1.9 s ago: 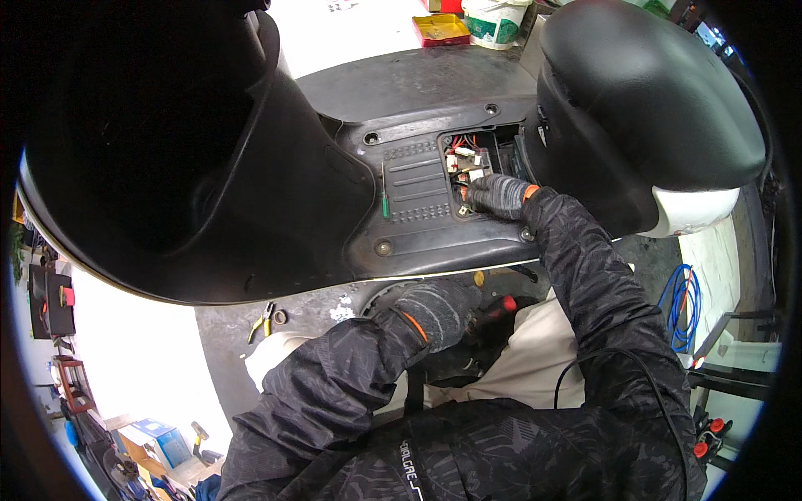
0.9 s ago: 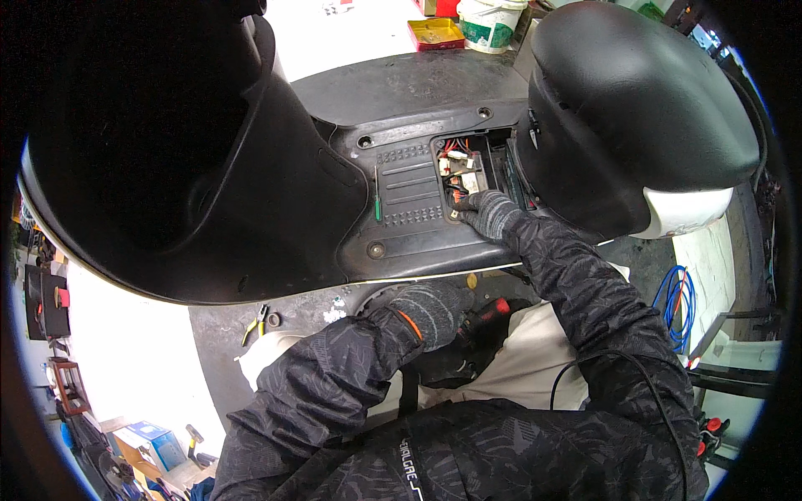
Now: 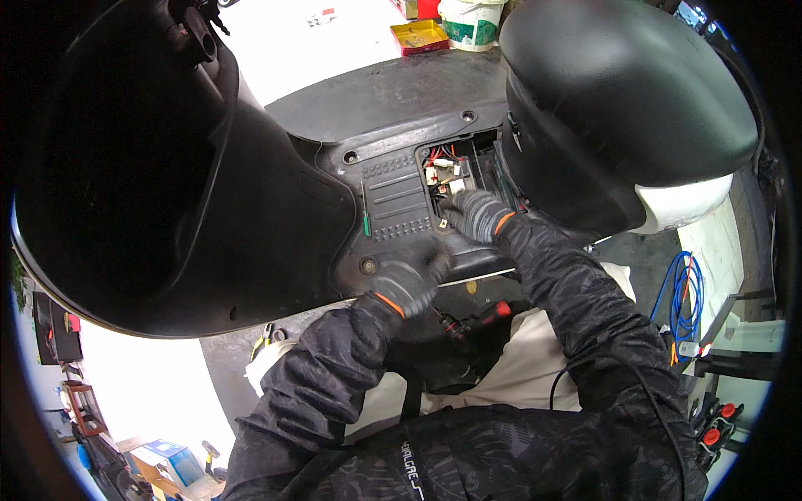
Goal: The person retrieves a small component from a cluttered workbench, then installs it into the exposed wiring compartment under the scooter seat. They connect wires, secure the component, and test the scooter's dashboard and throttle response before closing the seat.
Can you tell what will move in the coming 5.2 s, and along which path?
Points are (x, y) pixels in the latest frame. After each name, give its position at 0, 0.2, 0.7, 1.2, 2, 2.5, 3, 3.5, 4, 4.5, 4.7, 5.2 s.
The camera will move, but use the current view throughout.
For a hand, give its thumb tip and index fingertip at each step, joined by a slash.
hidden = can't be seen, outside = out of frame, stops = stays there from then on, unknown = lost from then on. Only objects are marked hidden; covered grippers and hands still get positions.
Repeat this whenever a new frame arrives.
small brass clip nut: hidden hidden (412, 208) (423, 181) (433, 156) stops
left hand: (441, 263)/(439, 253) (401, 211)/(407, 207) (399, 211)/(408, 208) (400, 213)/(405, 216) (436, 255)/(430, 229) stops
right hand: (445, 215)/(444, 205) (441, 193)/(433, 187) (422, 217)/(415, 197) (422, 213)/(420, 202) (435, 157)/(437, 151) (435, 158)/(437, 152) stops

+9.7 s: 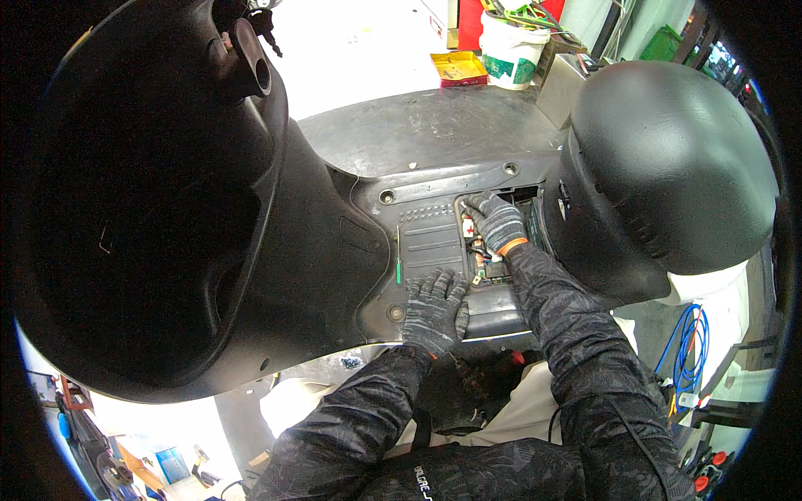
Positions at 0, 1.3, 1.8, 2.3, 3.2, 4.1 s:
right hand: (468, 210)/(469, 200) (473, 208)/(475, 201) (472, 209)/(474, 203) (470, 208)/(473, 203) (483, 300)/(480, 273) (479, 287)/(477, 280)

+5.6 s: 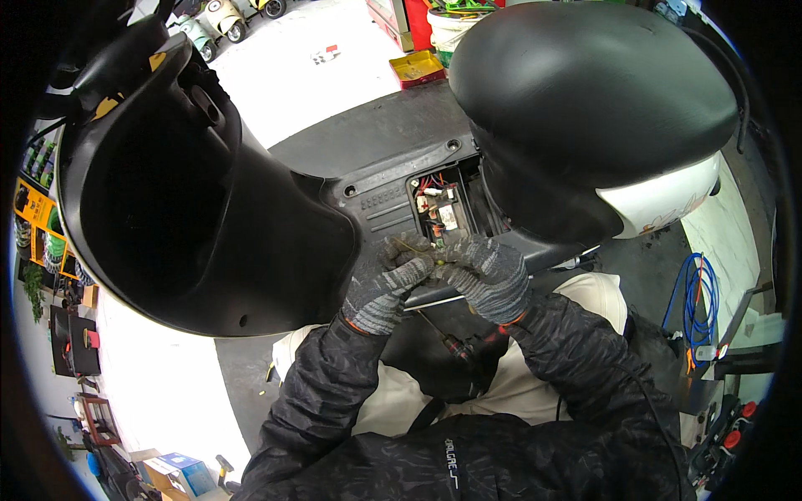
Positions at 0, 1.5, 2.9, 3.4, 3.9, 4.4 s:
small green-handled screwdriver: (414, 250) (436, 288) (438, 273) stops
right hand: (444, 274)/(443, 252) (444, 304)/(443, 288) (456, 293)/(447, 280) (455, 290)/(448, 279) stops

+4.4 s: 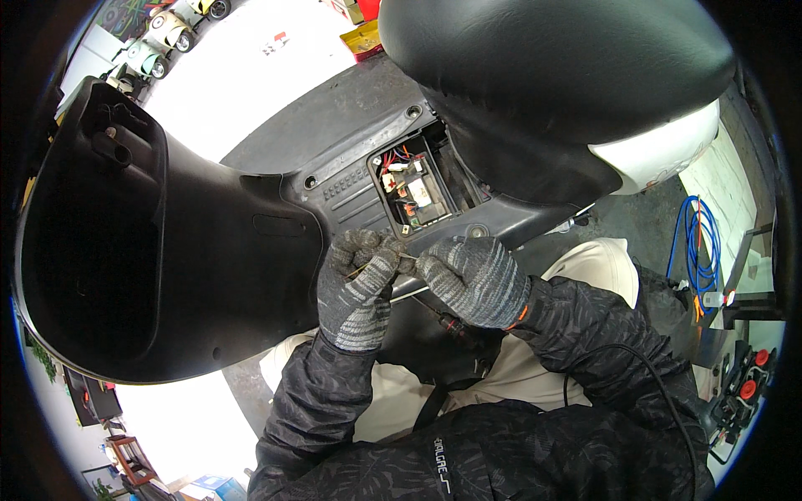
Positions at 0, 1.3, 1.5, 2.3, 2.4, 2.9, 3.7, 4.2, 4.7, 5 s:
small green-handled screwdriver: (411, 258) (409, 253) (409, 254) (408, 254) (408, 254) (410, 254) (410, 253) (411, 255) (410, 257) (439, 226)
left hand: (385, 258)/(372, 240) (385, 255)/(376, 237) (381, 254)/(374, 239) (386, 255)/(376, 244) (385, 254)/(377, 245) (391, 256)/(385, 246) (387, 252)/(380, 245) (383, 255)/(376, 243) (384, 254)/(376, 246) (418, 265)/(407, 258)
right hand: (434, 283)/(422, 266) (433, 283)/(421, 263) (433, 280)/(423, 262) (432, 282)/(421, 266) (431, 280)/(420, 264) (438, 286)/(422, 263) (436, 282)/(422, 261) (429, 276)/(426, 263) (434, 284)/(423, 266) (446, 240)/(442, 232)

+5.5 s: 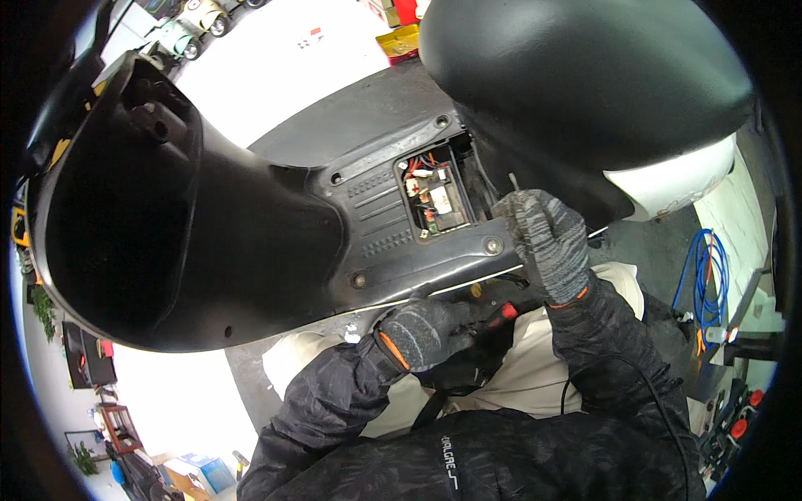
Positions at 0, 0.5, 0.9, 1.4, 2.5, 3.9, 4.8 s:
small green-handled screwdriver: (514, 183) (547, 179) (543, 213) (499, 254) (441, 250) (438, 253) (446, 257)
white connector with red wires: (422, 173) (422, 173) (422, 173) (422, 173) hidden hidden (407, 162)
left hand: (465, 339)/(479, 312) (451, 319)/(450, 309) (406, 205)/(404, 201) (419, 199)/(414, 195) (436, 200)/(430, 188) (421, 179)/(419, 169) (414, 165)/(415, 159)
right hand: (523, 200)/(505, 206) (561, 192)/(532, 203) (564, 235)/(535, 245) (511, 267)/(510, 266) (450, 255)/(459, 258) (452, 260)/(462, 261) (461, 263)/(473, 263)

